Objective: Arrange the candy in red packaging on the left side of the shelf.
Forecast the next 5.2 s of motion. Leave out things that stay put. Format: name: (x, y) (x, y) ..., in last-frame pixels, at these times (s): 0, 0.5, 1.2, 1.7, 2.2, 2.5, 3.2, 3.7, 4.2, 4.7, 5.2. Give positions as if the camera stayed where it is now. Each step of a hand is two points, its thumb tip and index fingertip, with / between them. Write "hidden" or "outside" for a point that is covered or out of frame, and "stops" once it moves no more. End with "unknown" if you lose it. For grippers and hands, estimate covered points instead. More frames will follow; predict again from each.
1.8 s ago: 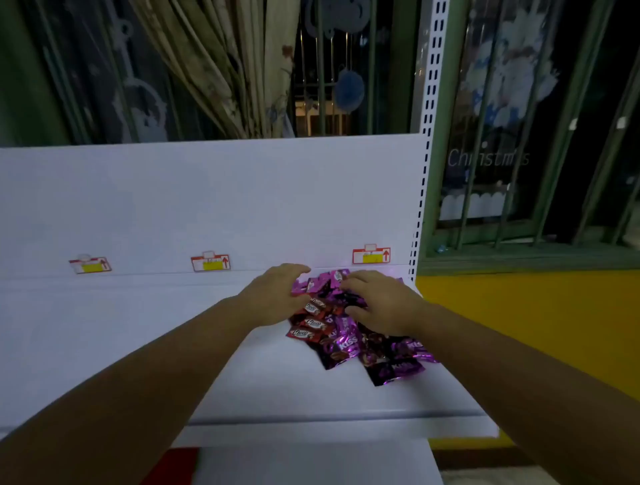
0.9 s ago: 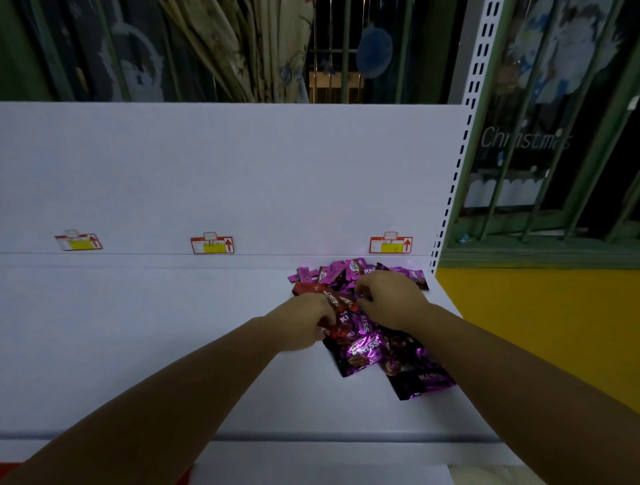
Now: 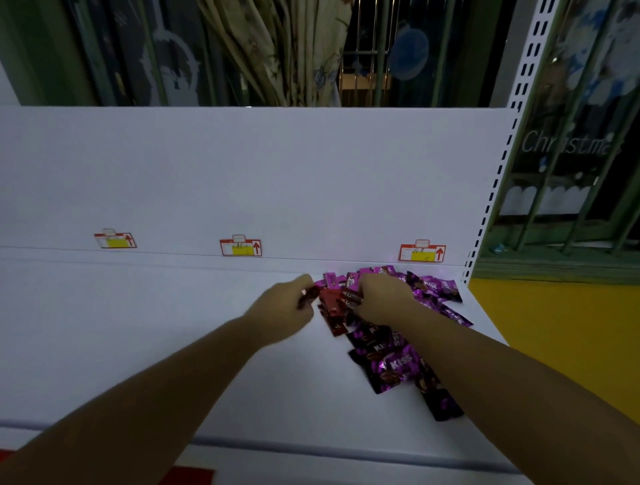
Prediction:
bunch of red candy packets: (308, 295) (302, 292) (293, 289) (266, 319) (263, 315) (262, 305) (252, 319) (239, 319) (168, 354) outside outside
bunch of red candy packets: (351, 297) (380, 280) (349, 283) (327, 290) (334, 276) (324, 305) (311, 321) (322, 298) (259, 321) (116, 368) outside
left hand: (310, 302)/(313, 297) (315, 303)/(342, 290) (295, 296)/(295, 301) (266, 313)/(271, 310) (268, 308)/(279, 307) (268, 313)/(282, 311) (261, 326)/(271, 326) (247, 341)/(255, 335) (174, 355)/(168, 369) outside outside
right hand: (355, 302)/(362, 295) (378, 296)/(374, 291) (342, 305)/(353, 303) (327, 292)/(338, 288) (332, 283)/(340, 287) (314, 320)/(345, 312) (317, 324)/(326, 319) (312, 282)/(314, 289) (237, 351)/(262, 334) (143, 365)/(139, 357) outside

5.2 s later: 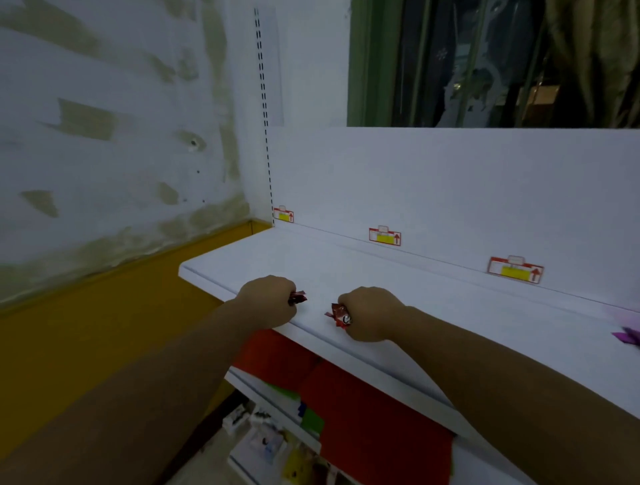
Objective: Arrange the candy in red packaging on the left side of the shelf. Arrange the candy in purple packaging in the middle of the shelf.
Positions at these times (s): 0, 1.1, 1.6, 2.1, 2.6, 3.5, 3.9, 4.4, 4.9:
bunch of red candy packets: (297, 298) (207, 235) (235, 229) (261, 218) (250, 220) (256, 222) hidden hidden hidden
bunch of red candy packets: (340, 315) (242, 239) (267, 221) (270, 217) (261, 219) (262, 224) hidden hidden hidden
left hand: (293, 299)/(290, 300) (213, 245)/(221, 237) (240, 236)/(240, 236) (264, 232)/(268, 233) (268, 227)/(275, 228) (340, 269)/(367, 262) (408, 350)/(450, 344) (613, 405)/outside outside
right hand: (345, 320)/(345, 313) (254, 254)/(260, 249) (277, 236)/(283, 235) (279, 232)/(283, 231) (273, 232)/(289, 228) (321, 300)/(353, 287) (376, 405)/(429, 388) (563, 447)/(628, 428) outside

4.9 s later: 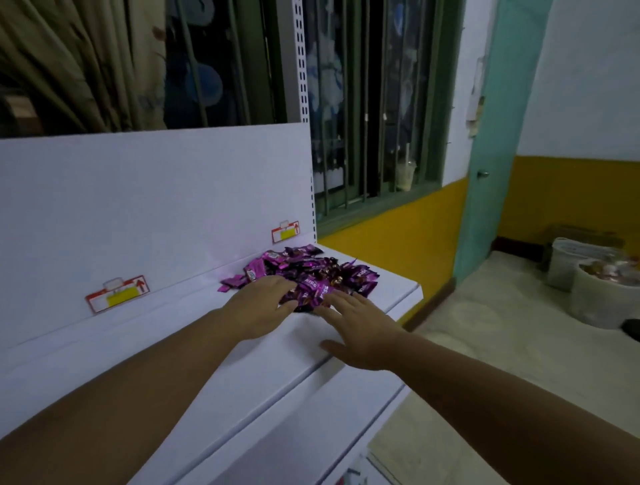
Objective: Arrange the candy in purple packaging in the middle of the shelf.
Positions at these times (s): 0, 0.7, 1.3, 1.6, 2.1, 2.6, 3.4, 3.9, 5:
bunch of pink-purple candy packets: (236, 283) (241, 274) (234, 272) (231, 272) (229, 267) (231, 259) (229, 269) (211, 267) (200, 293)
bunch of pink-purple candy packets: hidden (298, 246) (271, 250) (265, 251) (268, 224) (270, 261) (268, 233) (269, 255) (204, 295)
left hand: (297, 298)/(296, 279) (244, 285)/(232, 276) (234, 277)/(222, 264) (230, 279)/(232, 275) (230, 270)/(229, 268) (242, 261)/(231, 271) (229, 279)/(225, 285) (205, 268)/(210, 269) (193, 310)/(203, 291)
right hand: (319, 338)/(312, 300) (298, 257)/(299, 259) (263, 251)/(286, 245) (263, 251)/(278, 246) (272, 227)/(276, 230) (275, 258)/(271, 262) (276, 231)/(281, 230) (274, 248)/(272, 251) (226, 272)/(227, 273)

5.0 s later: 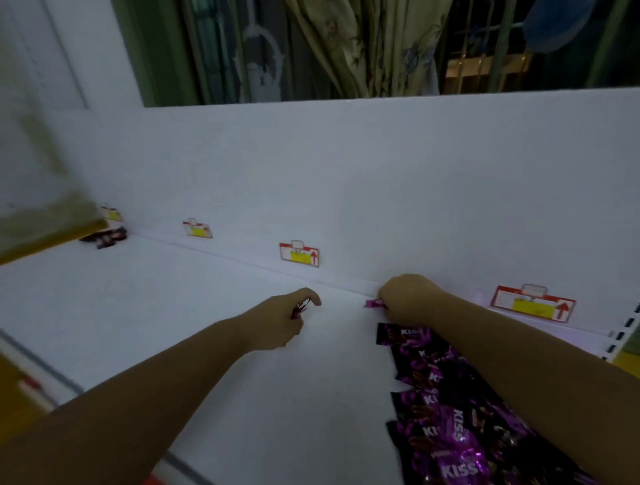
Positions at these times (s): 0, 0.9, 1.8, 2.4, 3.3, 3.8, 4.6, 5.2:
bunch of pink-purple candy packets: (301, 308) (114, 320) (130, 269) (182, 260) (171, 257) stops
bunch of pink-purple candy packets: (375, 303) (200, 325) (174, 274) (192, 264) stops
bunch of purple KISS candy packets: hidden hidden hidden hidden hidden hidden (435, 350) (412, 334)
left hand: (295, 317)/(320, 307) (74, 336)/(86, 330) (106, 266)/(104, 268) (157, 259)/(165, 253) (196, 279)/(225, 271) (259, 398)/(306, 371) (439, 355)/(459, 357) (403, 349)/(407, 348)
right hand: (382, 301)/(389, 302) (180, 337)/(193, 339) (144, 274)/(167, 275) (158, 267)/(172, 250) (177, 330)/(206, 298) outside/(283, 431) (562, 468)/(562, 438) (490, 373)/(501, 370)

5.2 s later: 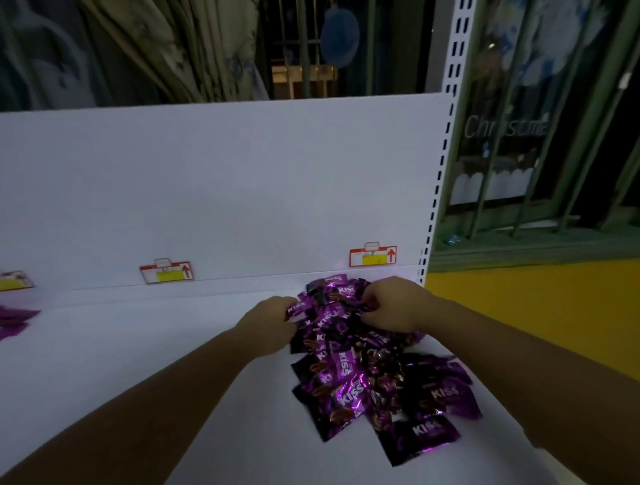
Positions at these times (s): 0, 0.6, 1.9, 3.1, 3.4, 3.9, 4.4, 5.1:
bunch of purple KISS candy packets: (299, 308) (291, 306) (327, 281) (314, 295) (296, 293) (214, 307) (159, 338) (135, 327)
bunch of dark purple KISS candy packets: (366, 303) (375, 263) (372, 274) (350, 280) (331, 296) (299, 285) (232, 306) (182, 324)
left hand: (295, 323)/(298, 322) (288, 307)/(283, 304) (329, 284)/(322, 281) (312, 308)/(304, 299) (294, 304)/(289, 295) (216, 323)/(218, 303) (137, 361)/(151, 329) (125, 339)/(131, 311)
right hand: (359, 314)/(366, 310) (360, 278)/(361, 273) (365, 286)/(363, 277) (349, 291)/(346, 286) (335, 319)/(331, 299) (304, 302)/(306, 284) (233, 319)/(228, 304) (146, 341)/(165, 320)

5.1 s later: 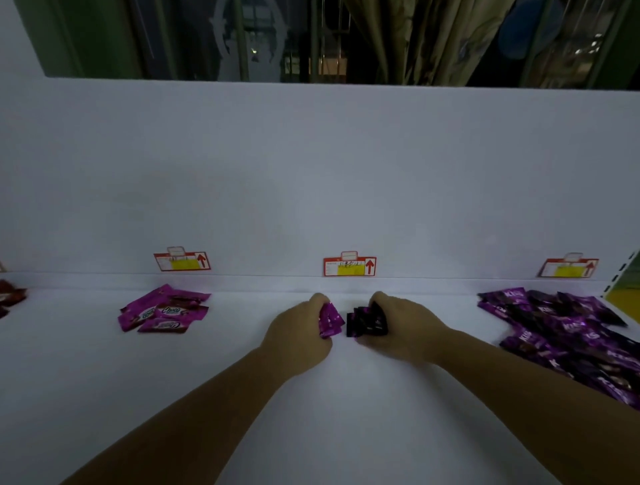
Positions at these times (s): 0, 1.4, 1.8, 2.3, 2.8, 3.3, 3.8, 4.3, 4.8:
bunch of purple KISS candy packets: (330, 320) (301, 310) stops
bunch of dark purple KISS candy packets: (367, 321) (358, 309) stops
bunch of purple KISS candy packets: hidden hidden hidden (609, 325) (553, 301) (544, 303) (536, 284) (534, 296) (542, 297)
bunch of dark purple KISS candy packets: hidden hidden hidden outside (595, 304) (599, 297) (616, 287) (593, 304) (600, 280)
left hand: (331, 332)/(332, 303) (467, 332)/(470, 299) (624, 397)/(612, 359) (628, 375)/(618, 353) (565, 314)/(534, 290) (561, 318)/(524, 307) (553, 290)/(525, 290) (549, 313)/(522, 305) (539, 306)/(530, 298)
right hand: (356, 338)/(371, 316) (484, 335)/(482, 304) outside outside (597, 318)/(585, 284) (590, 313)/(593, 296) (613, 296)/(609, 290) (581, 312)/(596, 301) (597, 293)/(588, 282)

